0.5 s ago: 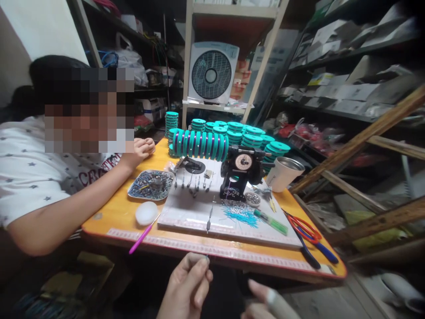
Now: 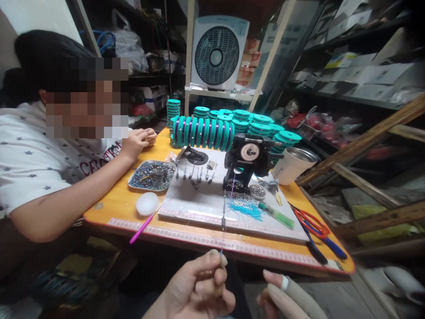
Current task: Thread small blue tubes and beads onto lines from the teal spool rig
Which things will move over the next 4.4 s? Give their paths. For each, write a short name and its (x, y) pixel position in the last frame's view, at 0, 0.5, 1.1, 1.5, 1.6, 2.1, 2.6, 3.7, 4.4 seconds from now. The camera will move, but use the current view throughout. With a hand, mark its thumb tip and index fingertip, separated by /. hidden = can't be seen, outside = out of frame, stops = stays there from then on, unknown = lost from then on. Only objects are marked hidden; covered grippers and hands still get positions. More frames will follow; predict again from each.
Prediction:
fishing line with grey sinker: (223, 222) (220, 221) (217, 209) (215, 201) (212, 218) (213, 218) (218, 208) (215, 220) (240, 223)
small blue tube: (221, 255) (211, 249) hidden hidden hidden (208, 251) hidden hidden (243, 270)
left hand: (221, 254)/(222, 261) (213, 249)/(205, 263) (198, 243)/(207, 245) (209, 253)/(216, 261) (211, 251)/(208, 263) (208, 252)/(206, 265) (201, 258)/(214, 256) (231, 263)/(229, 270) (245, 269)/(239, 279)

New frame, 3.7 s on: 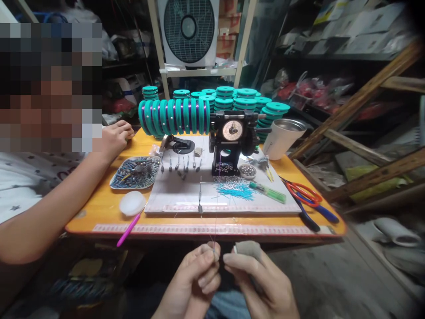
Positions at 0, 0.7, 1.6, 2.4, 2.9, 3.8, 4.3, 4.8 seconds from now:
fishing line with grey sinker: (201, 209) (227, 208) (217, 205) (207, 213) (207, 215) (195, 212) (200, 210) (189, 212)
small blue tube: hidden (230, 255) (204, 244) (207, 250) (209, 253) (210, 255) (210, 255) (204, 254)
left hand: (216, 251)/(217, 257) (232, 254)/(228, 264) (196, 248)/(201, 252) (206, 251)/(196, 261) (206, 254)/(205, 263) (206, 251)/(198, 265) (211, 255)/(206, 272) (192, 259)/(199, 267)
right hand: (233, 267)/(223, 266) (264, 272)/(244, 270) (225, 240)/(207, 233) (219, 261)/(197, 274) unknown

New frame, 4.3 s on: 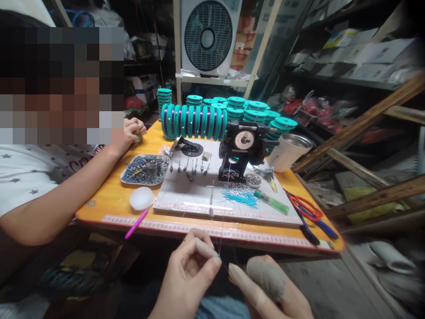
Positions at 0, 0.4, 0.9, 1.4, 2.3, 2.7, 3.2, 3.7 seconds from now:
fishing line with grey sinker: (211, 212) (200, 212) (213, 213) (224, 216) (222, 216) (227, 182) (214, 217) (221, 217)
small blue tube: (219, 255) (214, 253) (209, 245) (211, 245) (214, 250) (215, 252) (215, 253) (216, 255)
left hand: (220, 255)/(214, 271) (202, 257)/(210, 265) (199, 248)/(207, 250) (201, 245)/(210, 242) (205, 250)/(213, 255) (208, 257)/(221, 262) (215, 255)/(203, 263) (215, 255)/(211, 266)

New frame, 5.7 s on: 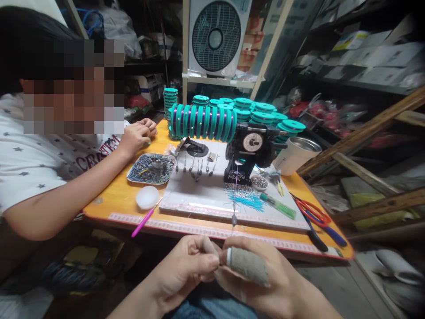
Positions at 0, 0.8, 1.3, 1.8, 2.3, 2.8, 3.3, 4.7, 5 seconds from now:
fishing line with grey sinker: (234, 220) (229, 193) (208, 211) (212, 211) (222, 214) (219, 213) (218, 213) (230, 216) (229, 200)
small blue tube: hidden hidden hidden (212, 254) hidden hidden hidden (221, 255) hidden
left hand: (224, 260)/(212, 267) (213, 263)/(226, 268) (214, 254)/(208, 266) (214, 254)/(208, 263) (211, 258)/(207, 268) (216, 250)/(210, 259) (212, 253)/(218, 258) (218, 259)/(217, 265) (213, 257)/(224, 267)
right hand: (218, 266)/(225, 277) (217, 223)/(209, 231) (211, 270)/(213, 266) (224, 272)/(212, 270) (217, 264)/(209, 259) (213, 240)/(210, 237) (227, 239)/(211, 231) unknown

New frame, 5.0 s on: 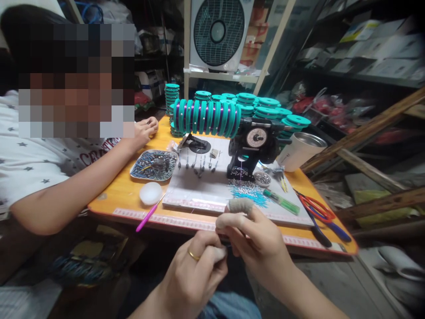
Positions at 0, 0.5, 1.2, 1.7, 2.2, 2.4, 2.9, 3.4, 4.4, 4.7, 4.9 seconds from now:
fishing line with grey sinker: (233, 195) (229, 211) (239, 200) (229, 200) (220, 209) (236, 208) (225, 207) (222, 207) (230, 210) (226, 211) (236, 210)
left hand: (217, 252)/(228, 260) (233, 252)/(217, 257) (219, 253)/(227, 265) (211, 244)/(221, 254) (209, 245)/(220, 251) (212, 245)/(220, 250) (192, 216)/(196, 221) (220, 243)/(229, 233) (235, 219)/(222, 228) (239, 222)/(223, 232) (224, 210)/(221, 220)
right hand: (228, 223)/(218, 232) (240, 257)/(228, 257) (232, 233)/(224, 242) (227, 230)/(216, 218) (228, 240)/(218, 245) (228, 242)/(218, 243) (226, 240)/(222, 238) (230, 244)/(222, 239) (234, 244)/(228, 241) (233, 247)/(226, 239) (235, 239)/(231, 238)

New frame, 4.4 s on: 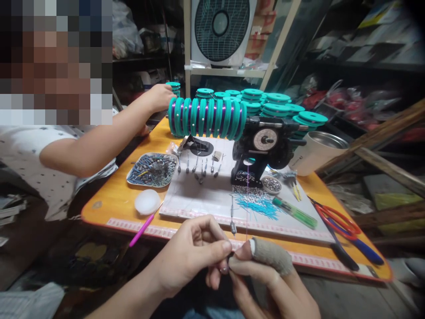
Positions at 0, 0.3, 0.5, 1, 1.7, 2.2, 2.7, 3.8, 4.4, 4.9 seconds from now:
left hand: (239, 243)/(224, 250) (245, 249)/(225, 254) (227, 230)/(224, 239) (231, 247)/(228, 262) (217, 263)/(221, 273) (219, 243)/(212, 228) (226, 254)/(230, 250) (220, 249)/(219, 269) (225, 268)/(220, 286) (220, 263)/(227, 247)
right hand: (238, 270)/(231, 268) (237, 272)/(229, 264) (240, 264)/(235, 264) (243, 269)/(240, 273) (239, 263)/(238, 267) (238, 265)/(237, 268) (241, 266)/(240, 270) (240, 270)/(237, 272) (237, 266)/(236, 267) (236, 264)/(234, 267)

